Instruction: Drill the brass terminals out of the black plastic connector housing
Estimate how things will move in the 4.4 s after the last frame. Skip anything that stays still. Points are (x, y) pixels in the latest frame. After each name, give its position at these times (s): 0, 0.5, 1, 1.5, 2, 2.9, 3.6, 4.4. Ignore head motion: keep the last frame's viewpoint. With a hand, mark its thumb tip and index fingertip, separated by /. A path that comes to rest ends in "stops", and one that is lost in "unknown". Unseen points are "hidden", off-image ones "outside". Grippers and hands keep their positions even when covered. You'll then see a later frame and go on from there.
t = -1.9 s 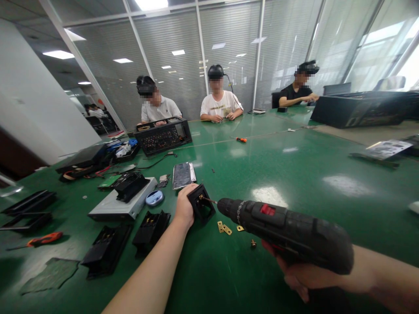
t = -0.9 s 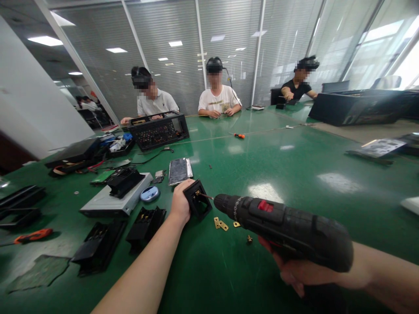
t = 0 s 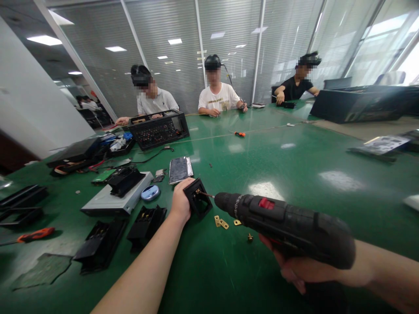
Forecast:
right hand: (284, 291)/(264, 261) (286, 290)/(260, 249) (288, 290)/(261, 251) (290, 296)/(262, 255) (289, 295)/(263, 256) (287, 292)/(265, 259) (286, 291)/(260, 251) (287, 290)/(258, 250)

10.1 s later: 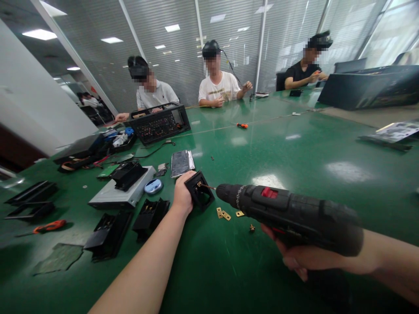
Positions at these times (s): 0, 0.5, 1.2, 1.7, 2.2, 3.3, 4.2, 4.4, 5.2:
right hand: (282, 276)/(266, 236) (283, 275)/(262, 236) (288, 276)/(257, 234) (283, 275)/(266, 238) (283, 276)/(250, 223) (281, 275)/(258, 230) stops

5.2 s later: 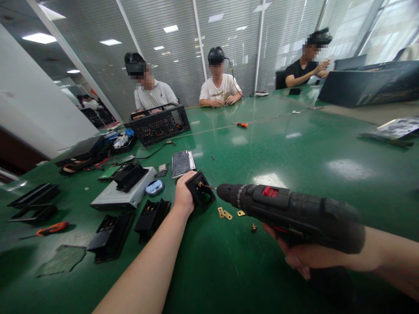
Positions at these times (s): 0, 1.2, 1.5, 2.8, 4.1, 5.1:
right hand: (285, 273)/(260, 230) (285, 273)/(267, 234) (284, 273)/(265, 234) (288, 276)/(260, 231) (298, 291)/(271, 240) (284, 273)/(268, 247)

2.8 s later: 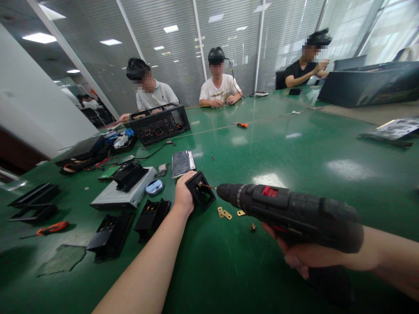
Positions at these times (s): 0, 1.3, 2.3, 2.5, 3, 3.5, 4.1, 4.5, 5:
right hand: (288, 275)/(260, 231) (298, 290)/(271, 240) (284, 272)/(268, 246) (283, 271)/(268, 249) (287, 269)/(268, 243) (285, 271)/(269, 239) (287, 282)/(270, 243) (286, 278)/(269, 242) (288, 276)/(268, 243)

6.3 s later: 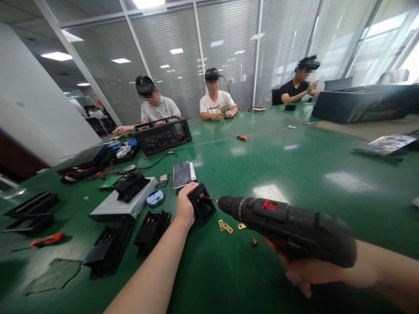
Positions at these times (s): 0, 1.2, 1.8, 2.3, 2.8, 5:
black and red cordless drill: (295, 229) (289, 226) (285, 219) (277, 200) (282, 205) (288, 239)
right hand: (288, 290)/(269, 260) (284, 296)/(250, 252) (291, 276)/(271, 247) (292, 241)/(270, 222) (290, 242)/(271, 227) (283, 299)/(282, 286)

